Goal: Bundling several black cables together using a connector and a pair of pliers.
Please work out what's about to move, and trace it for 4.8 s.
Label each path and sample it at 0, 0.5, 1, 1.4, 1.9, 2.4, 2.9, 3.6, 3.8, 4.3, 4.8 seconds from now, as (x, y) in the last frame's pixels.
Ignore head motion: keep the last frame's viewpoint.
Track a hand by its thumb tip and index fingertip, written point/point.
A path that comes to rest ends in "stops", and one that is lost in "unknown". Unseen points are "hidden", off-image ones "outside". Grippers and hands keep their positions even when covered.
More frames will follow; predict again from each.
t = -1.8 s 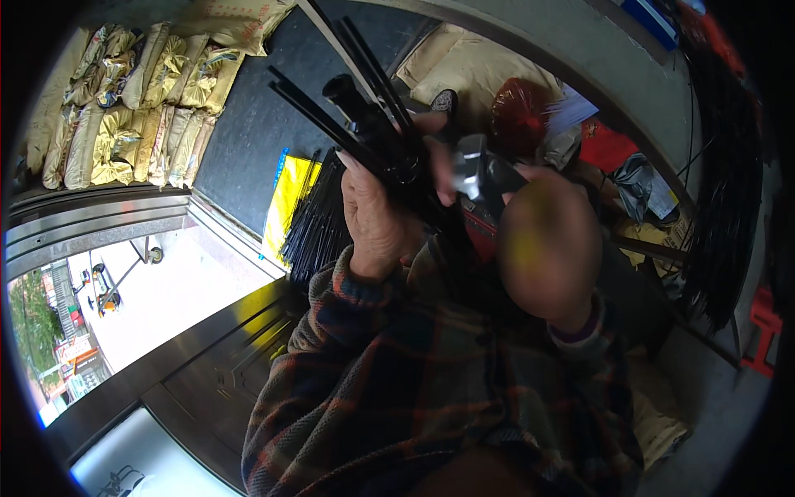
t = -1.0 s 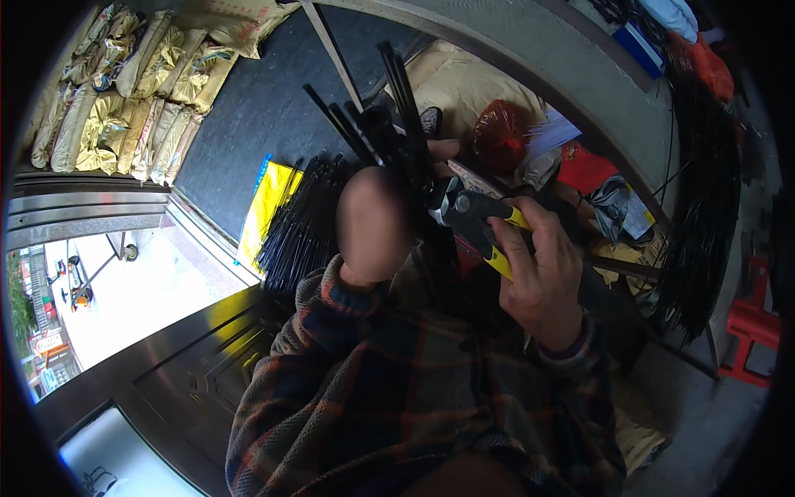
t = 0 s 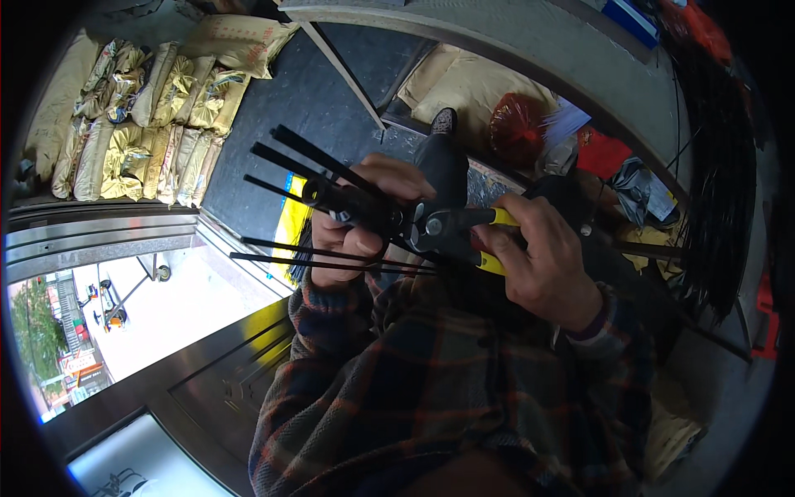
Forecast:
bundle of black rods with connector: (388, 220) (393, 212) (406, 219) (406, 210) (411, 216) (427, 234) (435, 255) (370, 213) (329, 183) (306, 117) (327, 125)
yellow-handled pliers: (472, 235) (471, 233) (472, 231) (494, 220) (504, 242) (514, 266) (510, 268) (466, 232) (503, 179) (485, 188) (476, 201)
left hand: (357, 247)/(412, 195) (376, 226)/(403, 190) (382, 233)/(413, 197) (403, 226)/(419, 190) (421, 237)/(430, 198) (428, 260)/(425, 200) (441, 308)/(452, 236) (316, 207)/(386, 188) (257, 169)/(336, 153) (250, 104)/(300, 81) (254, 105)/(302, 79)
right hand: (489, 242)/(487, 217) (497, 252)/(494, 233) (494, 241)/(488, 224) (528, 237)/(513, 210) (533, 265)/(528, 242) (546, 307)/(548, 292) (528, 272)/(537, 263) (491, 259)/(466, 225) (490, 233)/(485, 175) (470, 218)/(466, 191) (465, 229)/(455, 200)

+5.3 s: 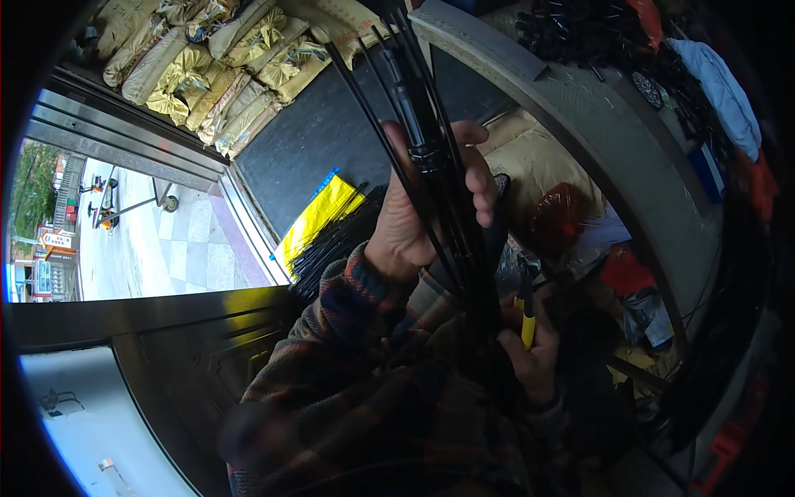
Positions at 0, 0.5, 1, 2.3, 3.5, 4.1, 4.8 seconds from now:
bundle of black rods with connector: (437, 174) (475, 167) (442, 201) (499, 299) (524, 309) (526, 274) (487, 222)
yellow-handled pliers: (527, 311) (553, 313) (554, 330) (518, 382) (546, 376) (653, 293) (686, 240)
left hand: (364, 129)/(475, 131) (376, 138)/(494, 116) (377, 186)/(492, 166) (479, 299)/(516, 309) (508, 294)/(529, 301) (505, 273)/(541, 270) (452, 201)/(513, 174)
right hand: (502, 335)/(503, 306) (515, 332)/(531, 311) (527, 329)/(544, 304) (529, 434)/(489, 408) (533, 413)/(530, 401) (624, 314)/(629, 289) (655, 249)/(663, 243)

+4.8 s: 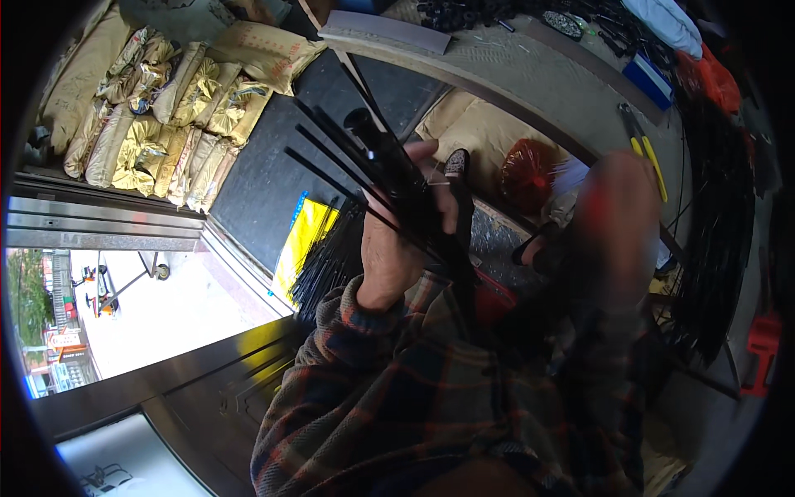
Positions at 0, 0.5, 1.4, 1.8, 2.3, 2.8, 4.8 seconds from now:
bundle of black rods with connector: (410, 193) (441, 195) (475, 206) (483, 207) (500, 208) (507, 207) (452, 203)
left hand: (367, 185)/(426, 144) (408, 205)/(410, 152) (476, 227)/(470, 189) (479, 231)/(455, 179) (479, 240)/(475, 219) (481, 234)/(490, 203) (442, 196)/(456, 152)
right hand: (605, 167)/(611, 159) (466, 219)/(481, 197) (496, 216)/(500, 197) (490, 215)/(504, 197) (501, 224)/(510, 197) (509, 226)/(516, 191) (473, 204)/(488, 175)

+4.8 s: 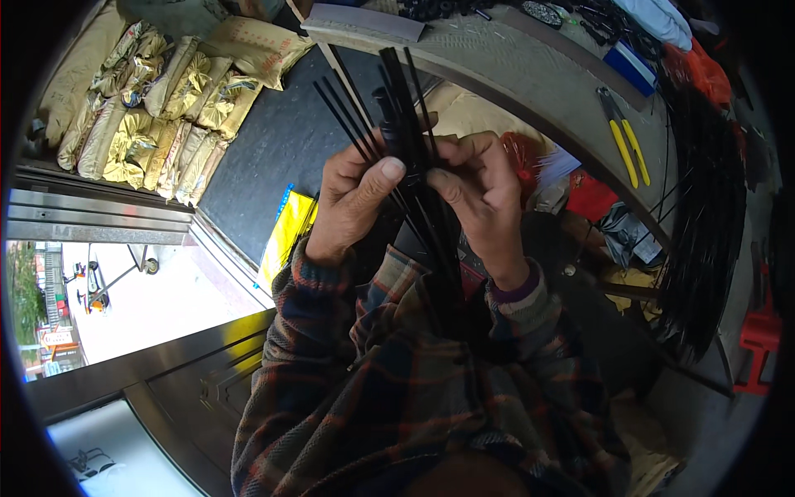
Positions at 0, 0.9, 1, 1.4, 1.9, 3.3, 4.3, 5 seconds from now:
bundle of black rods with connector: (412, 174) (399, 176) (400, 174) (406, 174) (409, 200) (445, 269) (459, 278) (477, 203)
left hand: (397, 163)/(418, 125) (386, 167)/(392, 142) (380, 164)/(393, 145) (392, 159)/(405, 146) (388, 195)/(397, 175) (440, 280)/(446, 232) (458, 282)/(459, 238) (477, 140)/(491, 129)
right hand: (435, 175)/(450, 148) (418, 188)/(428, 178) (422, 187)/(432, 177) (424, 194)/(433, 175) (437, 219)/(447, 206) (468, 295)/(478, 283) (474, 300)/(481, 287) (490, 205)/(508, 191)

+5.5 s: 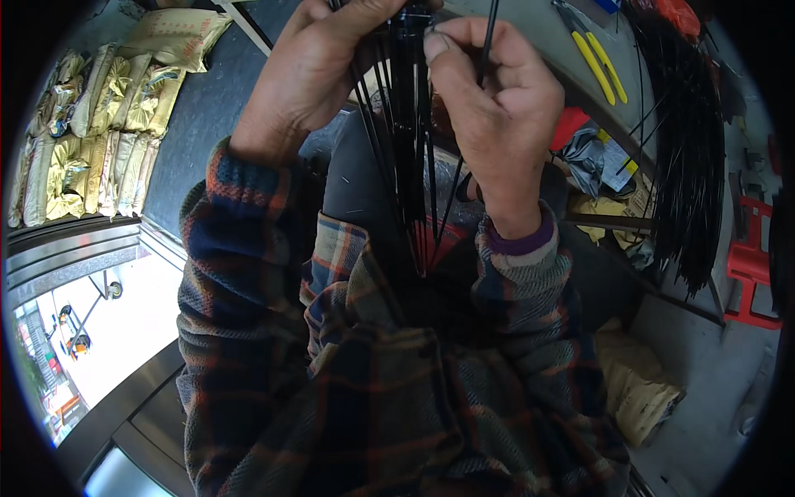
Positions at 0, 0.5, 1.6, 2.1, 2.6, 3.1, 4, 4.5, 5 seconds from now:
bundle of black rods with connector: (407, 68) (418, 57) (410, 47) (412, 47) (411, 62) (315, 111) (316, 120) (343, 128) (333, 151)
left hand: outside outside (335, 5)/(398, 4) outside/(416, 4) (380, 20)/(412, 14) (257, 70)/(341, 12) (242, 131)/(366, 89) (270, 118)/(398, 92) (252, 150)/(395, 125)
right hand: (433, 44)/(434, 36) (443, 29)/(453, 38) (418, 44)/(432, 43) (425, 46)/(438, 42) (427, 71)/(443, 60) (360, 190)/(370, 164) (408, 187)/(450, 140) outside (525, 17)/(539, 18)

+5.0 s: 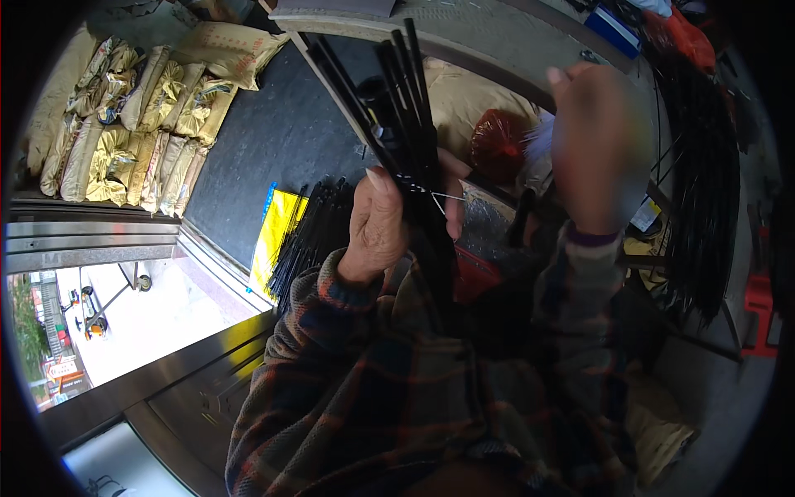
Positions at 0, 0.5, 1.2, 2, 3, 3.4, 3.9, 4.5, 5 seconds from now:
bundle of black rods with connector: (412, 184) (406, 183) (433, 177) (411, 183) (459, 199) (454, 200) (456, 172) (439, 125) (389, 88)
yellow-handled pliers: (589, 58) (609, 89) (525, 62) (558, 184) (530, 301) (527, 289) (521, 249) (547, 192) (589, 77)
left hand: (362, 175)/(455, 167) (352, 178)/(447, 176) (377, 164)/(461, 139) (354, 182)/(456, 164) (412, 198)/(491, 187) (416, 201)/(477, 171) (425, 164)/(472, 150) (406, 105)/(464, 121) (386, 87)/(412, 66)
right hand: (554, 79)/(565, 79) (603, 91)/(623, 99) (454, 130)/(469, 104) (540, 256)/(503, 237) (546, 357)/(501, 338) (552, 347)/(507, 338) (544, 307)/(532, 304) (550, 250)/(519, 213) (582, 84)/(594, 76)

